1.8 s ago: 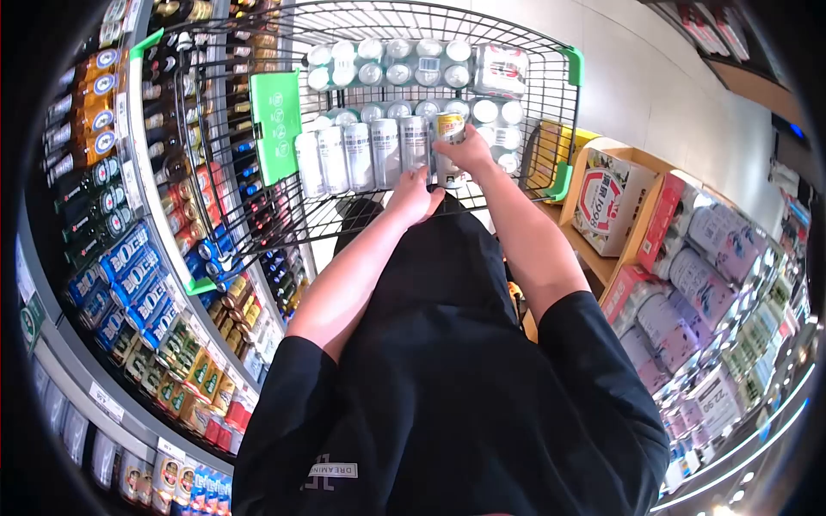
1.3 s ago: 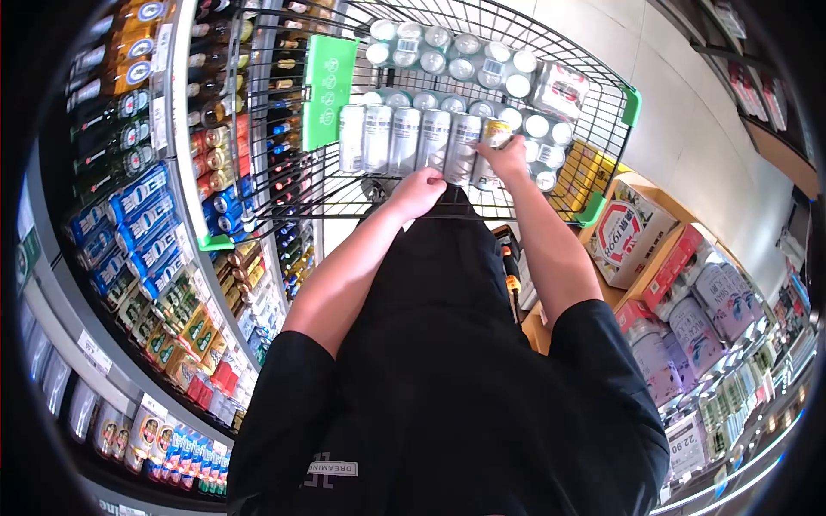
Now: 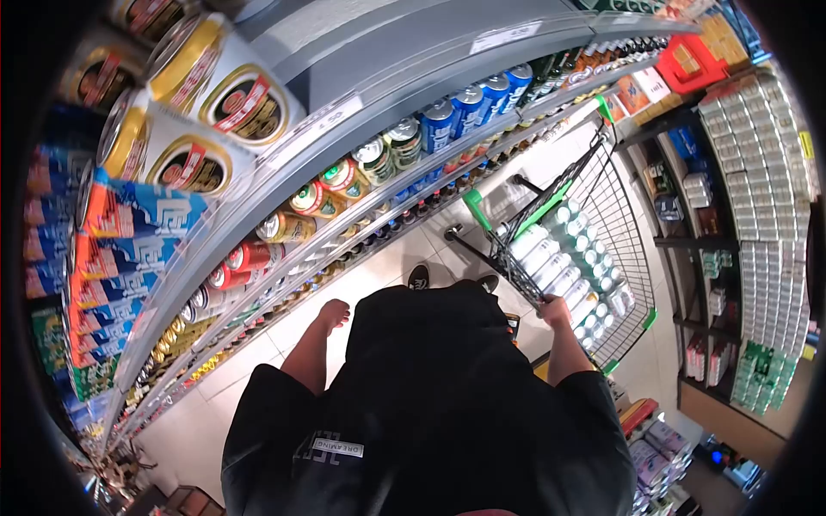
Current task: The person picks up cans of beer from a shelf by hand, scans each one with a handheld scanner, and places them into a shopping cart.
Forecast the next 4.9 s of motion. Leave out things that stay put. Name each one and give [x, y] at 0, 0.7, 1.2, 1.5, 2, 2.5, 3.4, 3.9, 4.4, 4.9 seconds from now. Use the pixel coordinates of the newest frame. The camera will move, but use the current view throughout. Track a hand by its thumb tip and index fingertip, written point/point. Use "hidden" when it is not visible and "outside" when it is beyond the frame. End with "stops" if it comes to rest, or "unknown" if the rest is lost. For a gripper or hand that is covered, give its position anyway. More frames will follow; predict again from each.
white and gold beer can: [226, 88] [226, 88] [226, 88] [226, 88] [226, 88] [252, 34] [519, 313] [537, 316] [553, 321] [586, 358]
black and yellow handheld scanner: [511, 328] [511, 328] hidden hidden hidden hidden [474, 399] [541, 397] [561, 377] [560, 397]
wire shopping cart with green trim: [568, 258] [560, 260] [548, 266] [550, 271] [533, 272] stops
left hand: [347, 305]/[349, 309] [348, 305]/[350, 308] [353, 288]/[355, 289] [352, 287]/[352, 290] [348, 292]/[349, 295] [351, 272]/[354, 266] [510, 320]/[528, 327] [550, 298]/[541, 327] [567, 310]/[553, 328] [600, 343]/[587, 352]
right hand: [540, 302]/[541, 300] [522, 317]/[520, 312] [511, 326]/[506, 316] [504, 327]/[508, 315] [259, 73]/outside [223, 103]/outside [484, 393]/[477, 401] [534, 404]/[563, 392] [567, 399]/[592, 375] [571, 398]/[577, 390]

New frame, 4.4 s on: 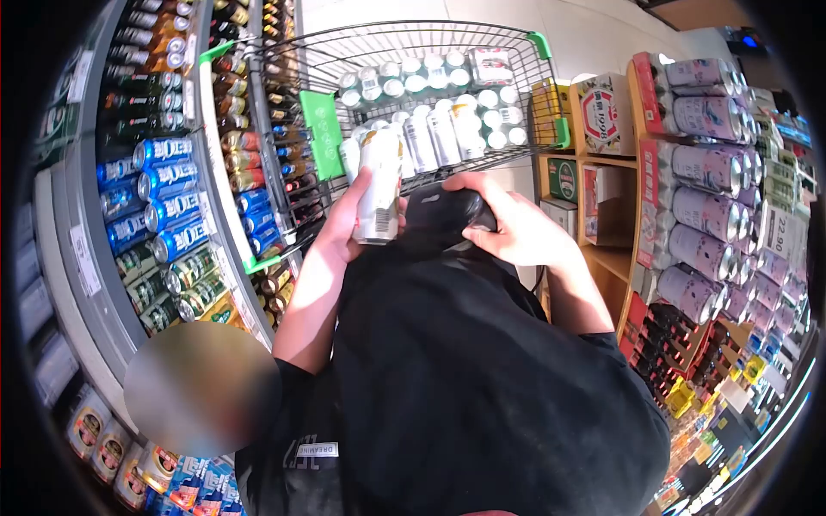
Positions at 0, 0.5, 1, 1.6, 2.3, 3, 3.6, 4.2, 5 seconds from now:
white and gold beer can: [378, 184] [469, 145] [517, 107] [489, 123] stops
white and gold beer can: [160, 457] [160, 457] [160, 457] [160, 457] [160, 457] [160, 457] [139, 461] [256, 348] [337, 280]
black and yellow handheld scanner: [449, 213] [533, 179] [555, 181] [555, 181] [555, 181] [555, 181] [555, 181] [555, 181] [469, 240]
left hand: [362, 168]/[394, 182] [447, 124]/[471, 133] [505, 118]/[487, 129] [495, 154]/[474, 149] [362, 277]/[367, 277] [379, 357]/[387, 357] [365, 350]/[368, 349] [228, 396]/[238, 359] [306, 309]/[346, 269]
right hand: [477, 229]/[456, 181] [536, 173]/[535, 156] [515, 98]/[511, 102] [480, 119]/[491, 114] [455, 106]/[461, 107] [163, 465]/[138, 467] [151, 481]/[117, 484] [222, 383]/[196, 352] [459, 269]/[463, 236]

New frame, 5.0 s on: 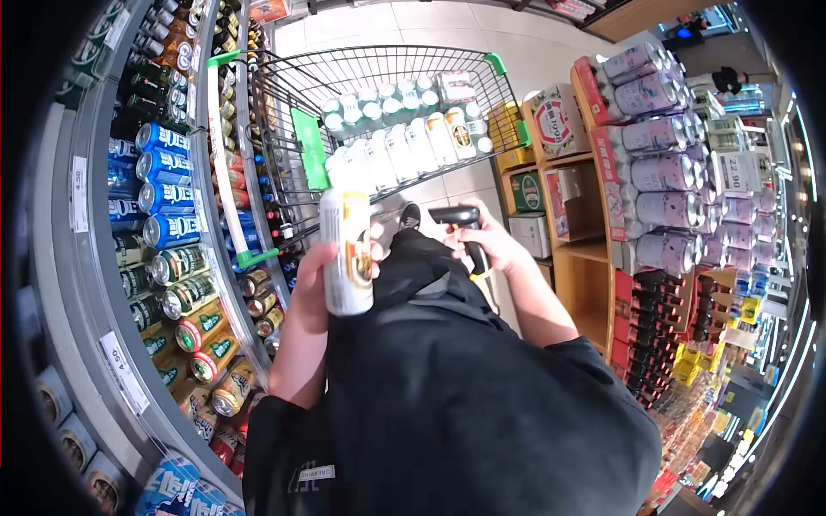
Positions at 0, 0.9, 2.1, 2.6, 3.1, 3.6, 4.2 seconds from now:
white and gold beer can: [346, 250] [392, 192] [467, 164] [468, 162] [484, 163] stops
black and yellow handheld scanner: [461, 224] [495, 199] hidden hidden hidden hidden hidden
wire shopping cart with green trim: [381, 129] [381, 129] [381, 129] [381, 129] [396, 140] [394, 169] [385, 207]
left hand: [330, 246]/[365, 217] [420, 137]/[424, 143] [477, 113]/[472, 107] [451, 108]/[452, 106] [379, 178]/[369, 191] [374, 214]/[368, 223] [380, 259]/[378, 264]
right hand: [461, 236]/[458, 209] [499, 186]/[498, 171] [473, 133]/[486, 128] [484, 129]/[490, 127] [471, 154]/[477, 159] [475, 187]/[477, 191] [480, 219]/[485, 217]

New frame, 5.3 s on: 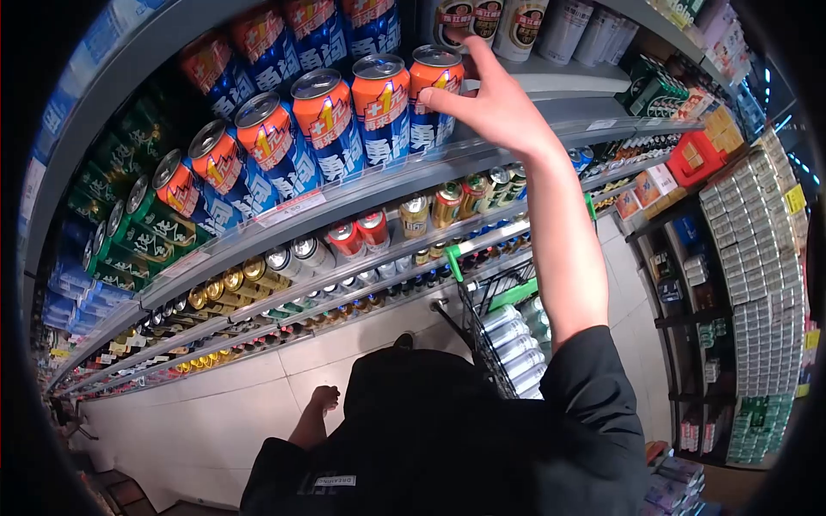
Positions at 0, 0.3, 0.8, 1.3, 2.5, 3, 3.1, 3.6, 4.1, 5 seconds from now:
blue and orange beer can: [436, 97] [484, 84] [458, 300] [453, 307] [465, 322] [520, 351] [531, 345] [549, 300] stops
black and yellow handheld scanner: hidden hidden hidden [494, 423] [485, 415] [530, 403] [541, 399] stops
left hand: [337, 389]/[341, 395] [337, 366]/[339, 368] [440, 262]/[495, 297] [480, 297]/[500, 310] [486, 312]/[488, 320] [515, 347]/[532, 336] [528, 339]/[542, 333] [534, 317]/[529, 314] [538, 303]/[541, 304] [461, 314]/[449, 323]
right hand: [432, 96]/[457, 39] [479, 84]/[499, 33] [502, 295]/[482, 229] [498, 402]/[503, 403] [486, 424]/[499, 409] [532, 349]/[552, 330] [539, 343]/[556, 329] [555, 295]/[547, 302] [545, 287]/[546, 300] [569, 227]/[565, 224]

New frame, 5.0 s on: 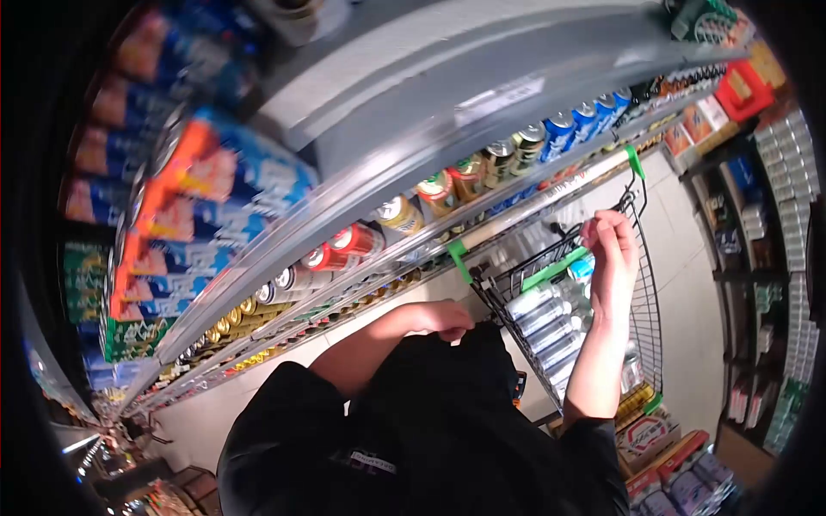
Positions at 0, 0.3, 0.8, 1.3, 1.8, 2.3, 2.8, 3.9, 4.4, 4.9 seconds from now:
blue and orange beer can: [239, 165] [239, 165] [242, 141] [381, 322] [414, 332] [420, 333] [432, 337] [540, 371] [599, 335] [601, 282]
black and yellow handheld scanner: [519, 387] hidden hidden hidden [492, 394] [498, 399] [483, 385] hidden [516, 413] [516, 413]
left hand: [471, 325]/[458, 336] [353, 357]/[350, 366] [344, 361]/[347, 363] [326, 315]/[397, 337] [384, 325]/[443, 333] [408, 308]/[445, 336] [429, 312]/[453, 340] [524, 391]/[548, 360] [593, 309]/[585, 329] [593, 299]/[593, 298]
right hand: [599, 225]/[595, 217] [260, 210]/[254, 117] [194, 187]/[188, 80] [358, 340]/[366, 232] [490, 372]/[509, 376] [487, 417]/[498, 409] [475, 425]/[495, 389] [544, 392]/[572, 361] [596, 346]/[589, 337] [599, 280]/[592, 285]

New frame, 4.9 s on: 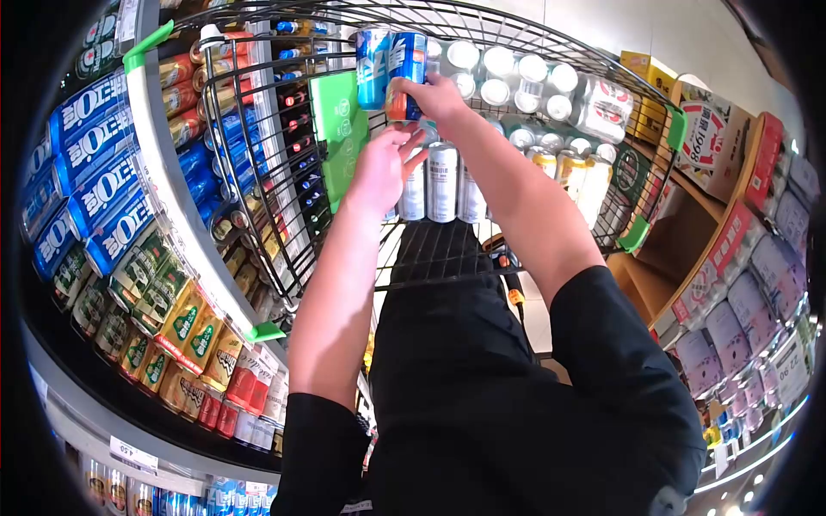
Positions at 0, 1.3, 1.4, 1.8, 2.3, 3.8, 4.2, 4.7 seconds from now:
blue and orange beer can: hidden [219, 507] [219, 507] [218, 510] outside [325, 377] [334, 377] [322, 369]
black and yellow handheld scanner: [507, 268] hidden hidden hidden hidden [532, 301] [427, 412] [516, 312]
left hand: [404, 134]/[412, 121] [364, 344]/[366, 340] [385, 354]/[386, 348] [415, 352]/[418, 350] [340, 376]/[339, 376] [287, 419]/[344, 408] [309, 426]/[358, 405] [295, 423]/[349, 391]
right hand: [397, 84]/[407, 87] [207, 487]/[201, 484] [222, 515]/[212, 514] outside outside [521, 361]/[532, 333] [440, 492]/[435, 512] [515, 396]/[523, 370]

